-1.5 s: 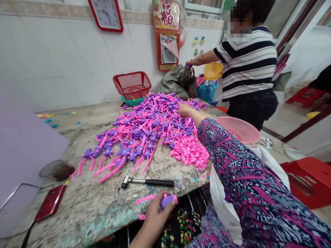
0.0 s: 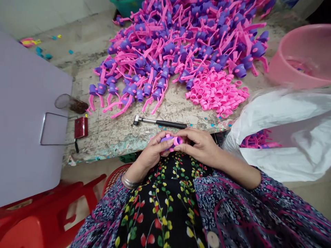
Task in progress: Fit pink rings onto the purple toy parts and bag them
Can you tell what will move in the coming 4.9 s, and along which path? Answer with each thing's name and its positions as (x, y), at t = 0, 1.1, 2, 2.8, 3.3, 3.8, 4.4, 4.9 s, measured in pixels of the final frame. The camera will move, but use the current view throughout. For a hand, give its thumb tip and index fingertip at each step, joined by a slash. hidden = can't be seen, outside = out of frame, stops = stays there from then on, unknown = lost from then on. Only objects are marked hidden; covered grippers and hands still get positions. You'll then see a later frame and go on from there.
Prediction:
purple toy part with pink legs: (168, 142) (173, 150) (173, 148) (173, 150) (173, 148) (173, 148) (174, 147) (180, 145)
pink ring: (178, 141) (183, 152) (182, 150) (183, 151) (184, 150) (183, 149) (184, 148) (188, 146)
left hand: (174, 141)/(174, 139) (179, 149)/(179, 150) (179, 147)/(175, 149) (179, 148)/(176, 149) (178, 149)/(176, 147) (178, 148)/(176, 148) (179, 146)/(177, 146) (178, 136)/(178, 140)
right hand: (175, 147)/(173, 138) (179, 159)/(177, 151) (178, 156)/(175, 148) (179, 157)/(177, 149) (179, 156)/(177, 148) (179, 155)/(177, 148) (181, 154)/(177, 144) (192, 115)/(168, 128)

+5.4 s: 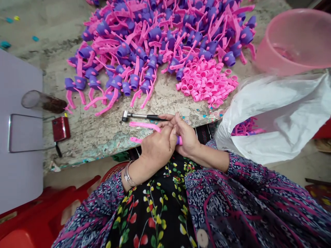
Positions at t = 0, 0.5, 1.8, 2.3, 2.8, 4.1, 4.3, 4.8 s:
purple toy part with pink legs: (176, 140) (178, 136) (166, 127) (169, 128) (169, 132) (175, 134) (175, 136) (164, 128)
pink ring: (181, 141) (184, 137) (174, 123) (177, 124) hidden (180, 135) (179, 136) (170, 127)
left hand: (174, 130)/(169, 133) (175, 125)/(171, 129) (169, 128)/(167, 125) (172, 131)/(170, 123) (173, 135)/(172, 128) (171, 125)/(171, 128) (173, 127)/(174, 127) (159, 117)/(164, 125)
right hand: (180, 110)/(160, 119) (182, 103)/(160, 116) (173, 126)/(167, 123) (175, 116)/(171, 122) (173, 119)/(167, 122) (172, 108)/(161, 119) (171, 113)/(162, 116) (166, 109)/(161, 114)

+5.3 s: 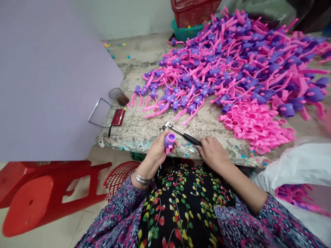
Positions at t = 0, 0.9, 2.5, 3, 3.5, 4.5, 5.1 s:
small hammer with black handle: (185, 136) (185, 140) (206, 130) (207, 132) (202, 145) (186, 152) (186, 152)
purple toy part with pink legs: (169, 142) (147, 132) (165, 124) (166, 124) (168, 129) (153, 145) (151, 145)
pink ring: (171, 137) (148, 126) (169, 120) (171, 122) (173, 126) (158, 141) (155, 140)
left hand: (170, 127)/(173, 137) (141, 121)/(148, 133) (159, 116)/(164, 121) (160, 116)/(164, 121) (165, 122)/(166, 128) (156, 150)/(146, 140) (154, 149)/(145, 146)
right hand: (198, 146)/(201, 144) (193, 149)/(190, 145) (209, 150)/(206, 136) (213, 149)/(208, 139) (209, 161)/(205, 152) (199, 162)/(195, 155) (199, 163)/(195, 155)

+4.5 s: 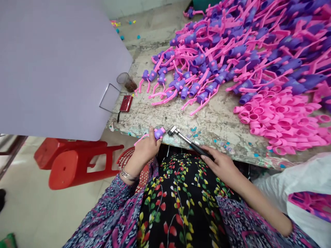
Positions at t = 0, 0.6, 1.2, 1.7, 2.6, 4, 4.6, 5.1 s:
small hammer with black handle: (190, 143) (191, 143) (188, 138) (176, 137) (182, 129) (179, 122) stops
purple toy part with pink legs: (158, 134) (156, 133) (155, 134) (154, 137) (155, 136) outside hidden hidden
pink ring: (162, 130) (160, 129) (157, 129) (155, 132) (156, 130) outside hidden hidden
purple toy part with pink legs: (246, 99) (246, 99) (246, 99) (246, 99) (246, 99) (246, 99) (246, 99) (239, 87)
left hand: (160, 138)/(151, 128) (159, 138)/(150, 134) (158, 137)/(150, 131) (159, 138)/(148, 132) (159, 138)/(149, 132) (194, 144)/(197, 131) (192, 140)/(197, 132) (192, 139)/(195, 133)
right hand: (203, 155)/(200, 148) (203, 156)/(200, 148) (199, 150)/(196, 143) (187, 148)/(183, 140) (190, 141)/(187, 133) outside (286, 126)/(279, 119) (235, 93)/(239, 83)

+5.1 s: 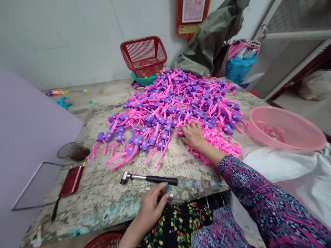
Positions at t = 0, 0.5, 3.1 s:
small hammer with black handle: (148, 178) (148, 178) (201, 85)
purple toy part with pink legs: (184, 133) (176, 126) (173, 146)
right hand: (183, 136)/(182, 129) (174, 132)/(176, 122) (202, 89)/(203, 88)

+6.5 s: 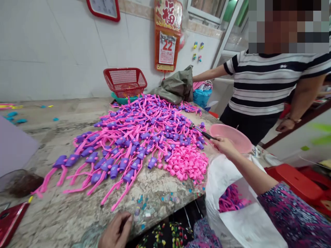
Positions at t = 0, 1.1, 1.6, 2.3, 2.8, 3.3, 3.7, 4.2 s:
small hammer with black handle: (203, 134) (207, 123) (192, 126) (127, 191) (83, 235) (94, 221) (99, 219) (99, 219)
purple toy part with pink legs: (129, 176) (129, 176) (129, 176) (129, 176) (129, 176) (129, 176) (123, 179) (166, 202)
right hand: (211, 140)/(210, 144) (208, 128)/(212, 127) (191, 130)/(194, 128) (147, 203)/(146, 190) outside/(124, 246) (155, 234)/(148, 232) (158, 226)/(152, 225) (164, 205)/(163, 197)

